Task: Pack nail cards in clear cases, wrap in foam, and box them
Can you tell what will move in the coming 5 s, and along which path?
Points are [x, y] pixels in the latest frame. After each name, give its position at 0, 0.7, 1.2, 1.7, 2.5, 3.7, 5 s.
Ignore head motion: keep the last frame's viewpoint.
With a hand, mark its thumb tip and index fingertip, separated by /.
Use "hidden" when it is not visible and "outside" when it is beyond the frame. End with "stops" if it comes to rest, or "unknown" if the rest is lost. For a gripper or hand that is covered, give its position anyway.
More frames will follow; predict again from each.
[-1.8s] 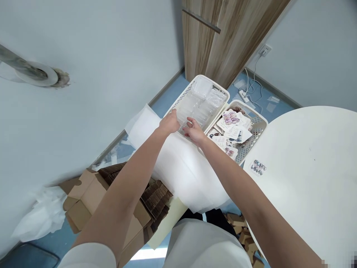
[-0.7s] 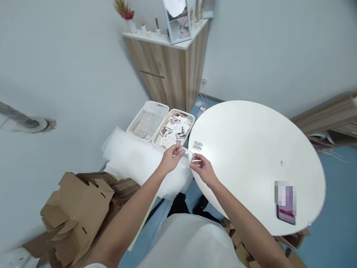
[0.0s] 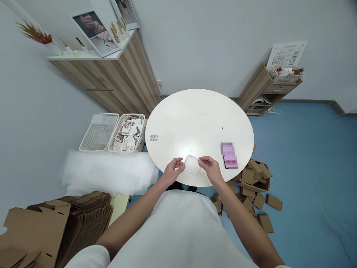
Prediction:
clear hinged plastic case: [192, 165] [193, 159] [199, 154] [200, 153] [197, 156] stops
left hand: [185, 166]/[185, 162] [188, 161]/[189, 161] [199, 156]/[200, 154] [196, 162]/[193, 145] [195, 167]/[195, 149] [192, 160]/[191, 147] [189, 162]/[189, 161]
right hand: [200, 162]/[200, 159] [198, 166]/[203, 157] [199, 162]/[200, 155] [208, 156]/[211, 151] [202, 167]/[199, 154] [201, 162]/[200, 152] [203, 163]/[201, 159]

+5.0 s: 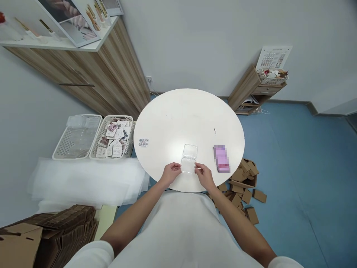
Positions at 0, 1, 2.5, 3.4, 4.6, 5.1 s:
clear hinged plastic case: [189, 160] [188, 153] stops
card of purple press-on nails: [143, 142] [143, 142] [143, 142] [142, 142] [143, 143] [151, 145]
left hand: [182, 169]/[181, 167] [183, 163]/[183, 159] [170, 169]/[170, 164] [138, 148]/[139, 139] [138, 147]/[141, 140] [145, 152]/[148, 140]
right hand: [196, 169]/[195, 164] [195, 161]/[194, 156] [190, 168]/[185, 165] [149, 149]/[150, 139] [149, 148]/[149, 139] [155, 151]/[156, 140]

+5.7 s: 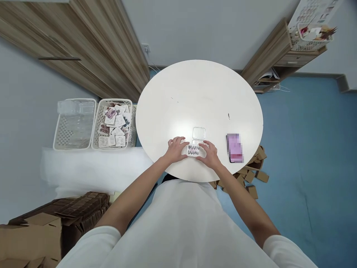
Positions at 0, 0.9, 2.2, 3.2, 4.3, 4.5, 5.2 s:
clear hinged plastic case: [198, 138] [198, 138] [200, 144] [212, 151] [211, 156] [211, 156] [213, 158]
card of purple press-on nails: [193, 150] [199, 146] [201, 150] [214, 161] stops
left hand: [187, 157]/[189, 145] [192, 152]/[194, 141] [195, 149]/[193, 146] [206, 160]/[204, 152] [203, 157]/[203, 154] [206, 160]/[204, 154] [209, 163]/[205, 157]
right hand: [196, 158]/[199, 145] [201, 153]/[203, 142] [207, 152]/[206, 146] [220, 144]/[217, 140] [223, 159]/[220, 155] [221, 158]/[219, 152] [220, 160]/[219, 159]

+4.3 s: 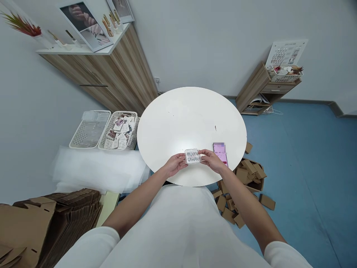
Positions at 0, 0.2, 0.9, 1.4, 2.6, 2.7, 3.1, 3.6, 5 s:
clear hinged plastic case: [192, 156] [193, 156] [195, 159] [191, 158] [145, 141] [145, 139] [145, 137] stops
card of purple press-on nails: [192, 157] [193, 157] [195, 159] [191, 159] [145, 141] [145, 140] [145, 138] stops
left hand: [186, 157]/[187, 156] [187, 158]/[188, 155] [191, 162]/[189, 159] [189, 169]/[189, 151] [143, 148]/[141, 136] [143, 146]/[140, 134] [143, 143]/[140, 134] [144, 144]/[139, 134] [111, 189]/[108, 191]
right hand: [201, 158]/[200, 155] [200, 157]/[200, 153] [200, 161]/[201, 161] [197, 160]/[197, 154] [148, 147]/[148, 137] [147, 145]/[147, 135] [147, 142]/[148, 134] [147, 144]/[150, 132] [116, 184]/[111, 175]

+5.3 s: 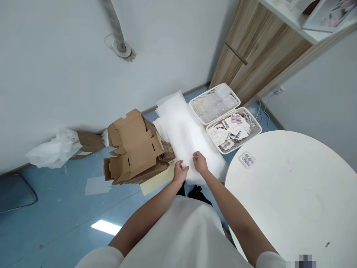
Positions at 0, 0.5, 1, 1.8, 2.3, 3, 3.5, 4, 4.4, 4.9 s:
thin white foam sheet: [187, 150] [185, 147] [207, 159] [319, 257] [292, 246] [271, 224] [268, 216] stops
left hand: [188, 167]/[182, 161] [187, 152]/[188, 152] [220, 178]/[217, 179] outside/[317, 263] [283, 232]/[285, 228] [253, 222]/[262, 214] [252, 223]/[263, 211] unknown
right hand: [195, 159]/[193, 155] [197, 154]/[196, 152] [220, 173]/[219, 169] outside outside/[307, 261] [278, 243]/[285, 234] [269, 240]/[280, 230] [262, 247]/[274, 234] [267, 251]/[278, 239] [264, 224]/[261, 214]

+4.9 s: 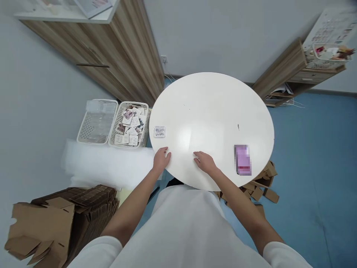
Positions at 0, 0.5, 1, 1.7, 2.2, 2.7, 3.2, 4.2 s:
clear hinged plastic case: [160, 132] [160, 132] [160, 133] [194, 151] [206, 161] stops
card of purple press-on nails: [160, 132] [160, 132] [160, 133] [194, 151] [206, 161] stops
left hand: [170, 153]/[168, 148] [156, 139]/[153, 132] [155, 137]/[154, 133] [187, 156]/[187, 151] [201, 164]/[200, 160] [199, 165]/[198, 160] [195, 174]/[195, 176] [199, 174]/[201, 173]
right hand: [196, 159]/[193, 154] [167, 140]/[169, 133] [165, 139]/[165, 135] [199, 157]/[200, 157] [213, 166]/[212, 165] [212, 166]/[211, 166] [209, 176]/[209, 176] [211, 167]/[210, 171]

